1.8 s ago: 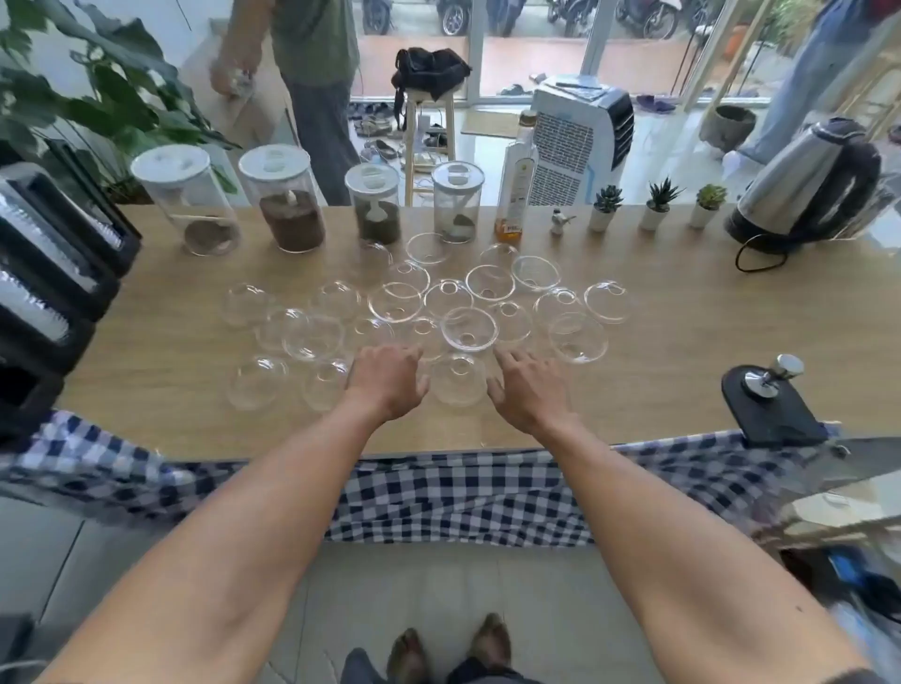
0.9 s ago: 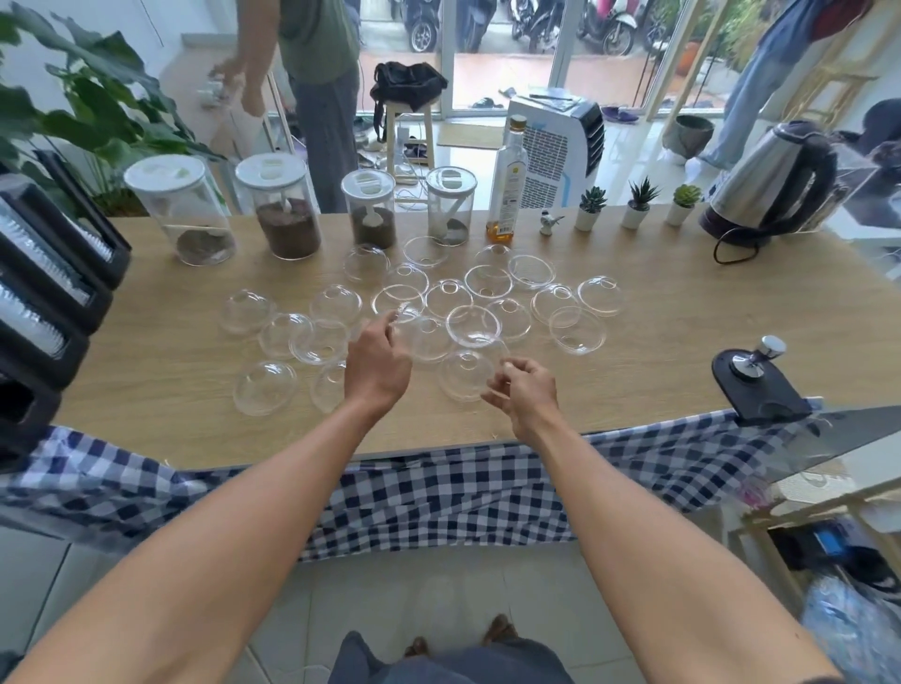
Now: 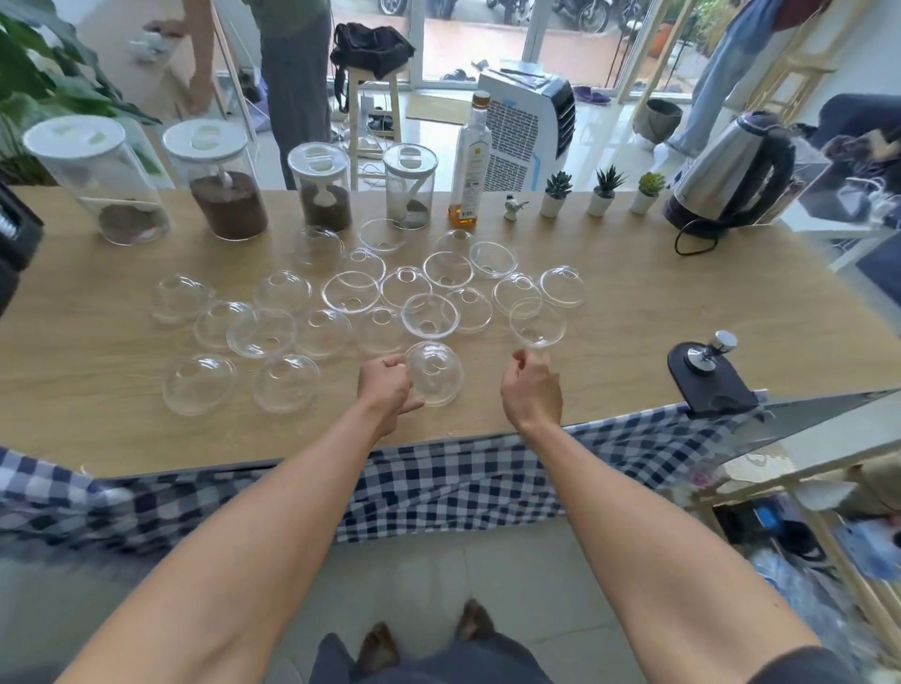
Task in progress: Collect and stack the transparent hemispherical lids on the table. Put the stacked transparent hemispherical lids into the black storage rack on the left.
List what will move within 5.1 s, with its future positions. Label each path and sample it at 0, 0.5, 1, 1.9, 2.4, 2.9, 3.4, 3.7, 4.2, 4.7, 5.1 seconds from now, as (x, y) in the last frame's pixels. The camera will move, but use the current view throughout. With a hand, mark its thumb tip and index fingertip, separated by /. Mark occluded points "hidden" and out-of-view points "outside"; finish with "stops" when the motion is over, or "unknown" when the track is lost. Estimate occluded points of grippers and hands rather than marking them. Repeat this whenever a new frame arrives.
clear dome lid: (432, 372) (432, 372) (432, 372) (432, 372) (436, 373) (425, 377) (352, 378) (322, 354) (50, 311) outside outside
clear dome lid: (538, 323) (540, 320) (486, 326) (436, 374) hidden hidden hidden hidden hidden hidden hidden
clear dome lid: (380, 330) (380, 330) (384, 336) (427, 361) hidden hidden hidden hidden hidden hidden hidden
left hand: (405, 376)/(413, 363) (383, 345)/(374, 324) (396, 356)/(383, 334) (441, 381)/(415, 341) (453, 388)/(431, 346) (402, 364)/(417, 371) (316, 361)/(338, 371) (286, 338)/(303, 350) outside outside outside
right hand: (515, 364)/(515, 356) (541, 348)/(526, 341) (501, 328)/(502, 328) (472, 374)/(474, 377) (479, 357)/(477, 360) (452, 363)/(440, 362) (378, 362)/(370, 359) (349, 339)/(340, 337) (99, 296)/(94, 320) outside outside

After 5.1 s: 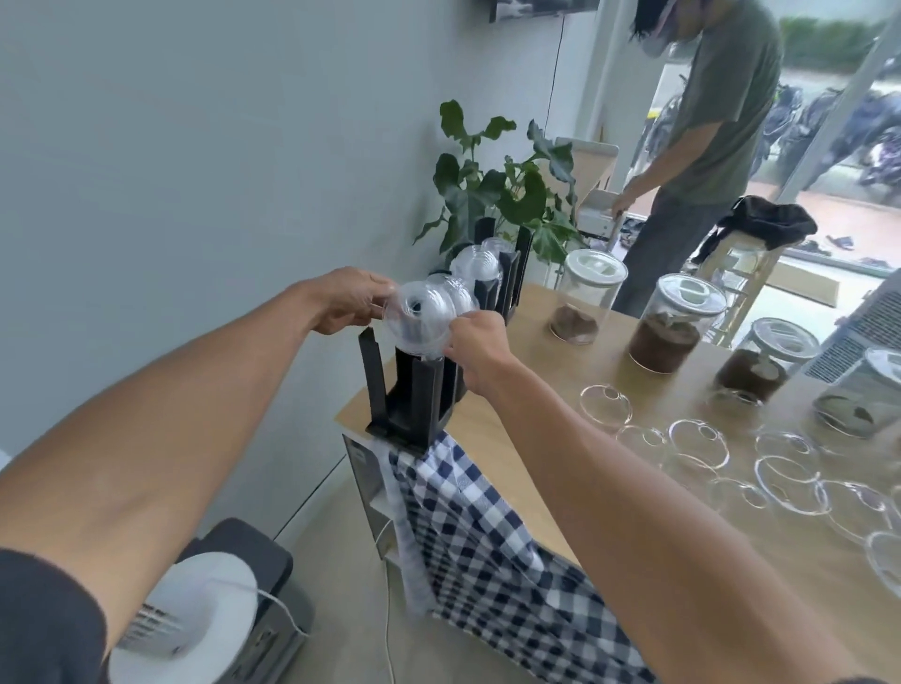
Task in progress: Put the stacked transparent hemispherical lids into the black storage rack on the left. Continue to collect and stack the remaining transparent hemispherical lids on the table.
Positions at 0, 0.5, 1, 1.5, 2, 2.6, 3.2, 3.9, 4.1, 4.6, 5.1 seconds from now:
clear dome lid: (420, 317) (414, 348) (414, 392) (406, 405) (403, 405) (418, 399) stops
clear dome lid: (617, 496) (617, 496) (617, 496) (617, 496) (617, 496) (617, 496) (617, 496) (620, 500) (624, 503) (703, 540) (817, 570)
clear dome lid: (702, 545) (702, 545) (702, 545) (702, 545) (702, 545) (702, 545) (702, 545) (698, 544) (710, 551) (819, 597) outside
left hand: (398, 301)/(409, 308) (394, 327)/(393, 338) (395, 374)/(393, 381) (397, 386)/(391, 387) (388, 388)/(390, 386) (419, 479)/(426, 473) (656, 535)/(612, 484) (650, 532)/(637, 478) (656, 533)/(635, 479) (742, 585)/(716, 515) (876, 620)/(831, 539)
right hand: (460, 342)/(459, 331) (452, 368)/(444, 361) (448, 411)/(444, 413) (445, 416)/(441, 413) (447, 411)/(449, 408) (539, 484)/(538, 455) (709, 567)/(702, 531) (682, 565)/(721, 525) (691, 568)/(730, 530) (802, 612)/(858, 580) outside

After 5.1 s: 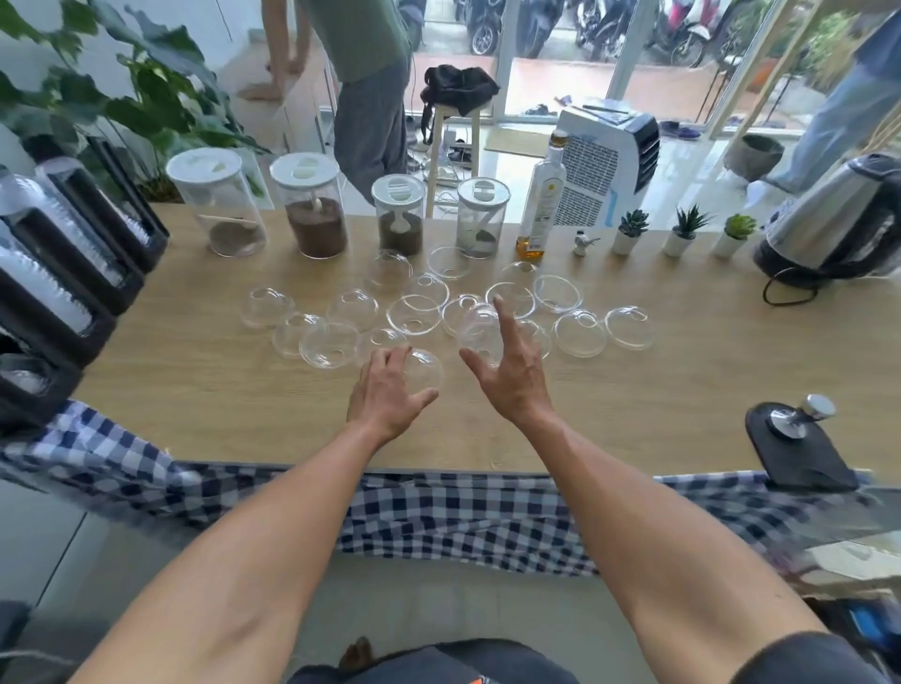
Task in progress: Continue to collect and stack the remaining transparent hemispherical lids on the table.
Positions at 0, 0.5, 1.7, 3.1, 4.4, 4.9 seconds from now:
clear dome lid: (418, 372) (430, 372) (420, 370) (461, 371) (457, 374) (448, 354)
left hand: (437, 390)/(408, 345) (454, 385)/(420, 343) (443, 383)/(412, 342) (482, 389)/(448, 340) (451, 397)/(442, 361) (427, 364)/(426, 343)
right hand: (465, 354)/(498, 300) (484, 352)/(514, 329) (498, 340)/(486, 340) (511, 353)/(535, 324) (485, 380)/(474, 358) (467, 369)/(464, 338)

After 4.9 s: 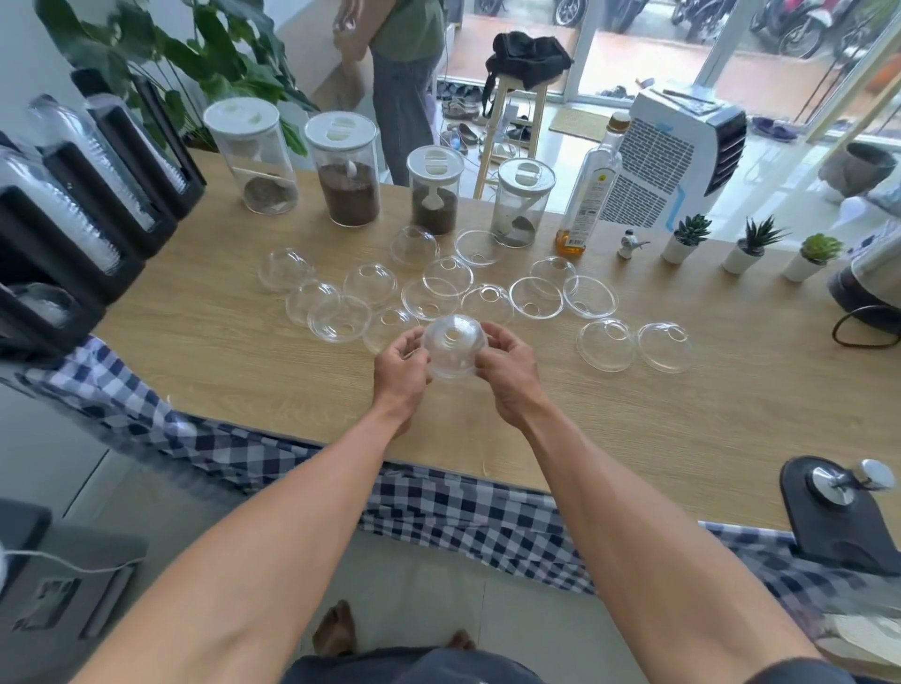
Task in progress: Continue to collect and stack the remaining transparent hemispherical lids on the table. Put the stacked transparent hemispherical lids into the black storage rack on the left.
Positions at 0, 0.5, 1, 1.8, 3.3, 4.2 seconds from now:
clear dome lid: (453, 346) (317, 273) outside outside (31, 298) (31, 298)
left hand: (429, 354)/(431, 331) (295, 285)/(281, 268) outside outside outside (291, 293)/(288, 272)
right hand: (471, 365)/(474, 331) (343, 295)/(329, 255) (3, 201)/outside outside (100, 229)/(136, 205) (359, 324)/(374, 302)

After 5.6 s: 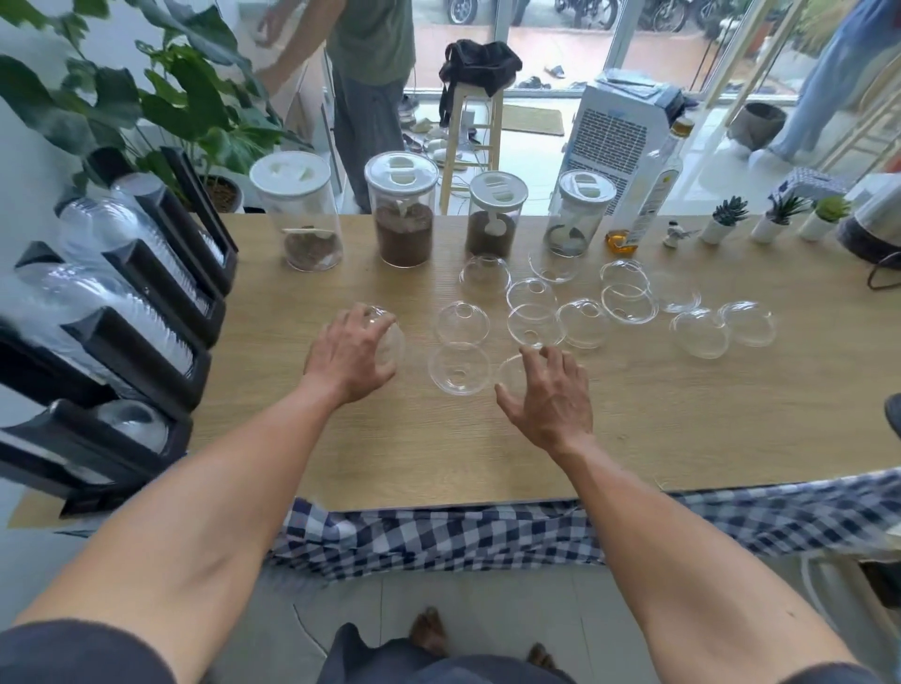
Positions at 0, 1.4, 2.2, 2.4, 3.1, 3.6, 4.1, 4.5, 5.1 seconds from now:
clear dome lid: (377, 336) (377, 336) (377, 336) (377, 336) (377, 336) (377, 336) (371, 338) (358, 337) (270, 302)
clear dome lid: (522, 378) (359, 329) hidden hidden hidden hidden hidden hidden hidden
clear dome lid: (462, 324) (462, 324) (467, 318) (467, 311) (374, 329) hidden hidden hidden hidden
clear dome lid: (536, 326) (536, 326) (534, 323) (535, 301) (442, 262) (376, 309) hidden hidden hidden
left hand: (394, 364)/(387, 318) (342, 354)/(321, 302) (489, 315)/(462, 295) (489, 309)/(461, 294) (400, 322)/(359, 307) (336, 331)/(319, 315) (343, 338)/(342, 336) (338, 351)/(336, 331) (237, 310)/(229, 301)
right hand: (499, 391)/(527, 356) (352, 346)/(364, 300) (532, 356)/(523, 339) (534, 319)/(524, 308) (464, 268)/(463, 257) (399, 308)/(396, 304) (390, 343)/(391, 339) (386, 344)/(379, 341) (308, 310)/(296, 314)

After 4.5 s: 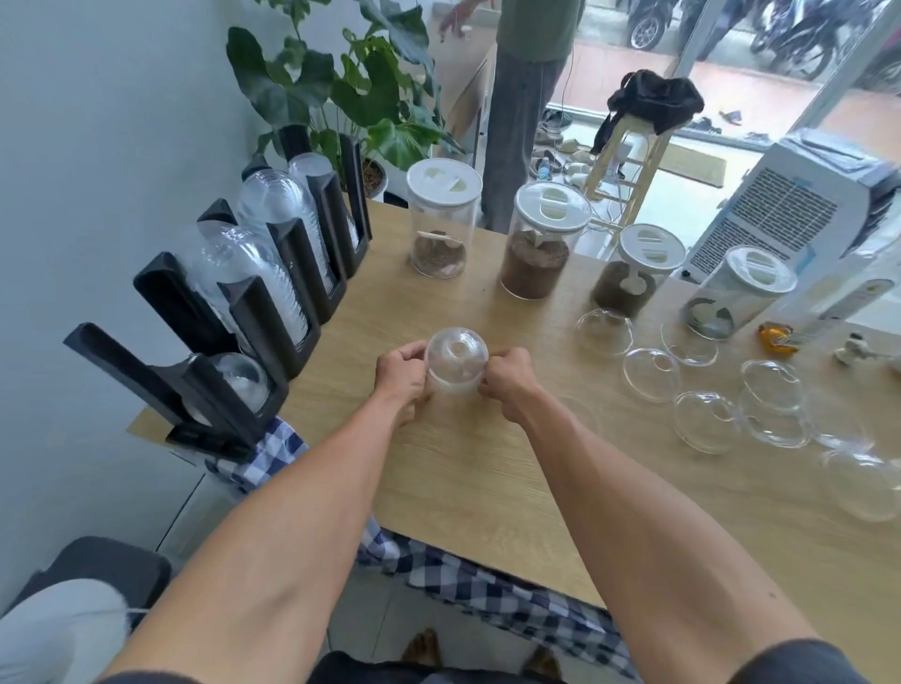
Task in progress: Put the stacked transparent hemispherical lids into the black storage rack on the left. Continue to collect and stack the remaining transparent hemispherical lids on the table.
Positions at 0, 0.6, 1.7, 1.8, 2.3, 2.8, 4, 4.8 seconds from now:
clear dome lid: (456, 358) (391, 306) (188, 319) (198, 328) (226, 373) stops
left hand: (434, 368)/(439, 349) (362, 314)/(358, 302) (108, 321)/(120, 319) (123, 331)/(134, 327) (166, 374)/(169, 371) (133, 319)/(141, 322) (634, 436)/(606, 388) (606, 456)/(590, 393)
right hand: (482, 376)/(476, 371) (425, 331)/(413, 331) (211, 353)/(208, 354) (220, 358)/(216, 359) (251, 389)/(248, 387) (258, 359)/(258, 374) (704, 451)/(734, 404) (696, 455)/(706, 415)

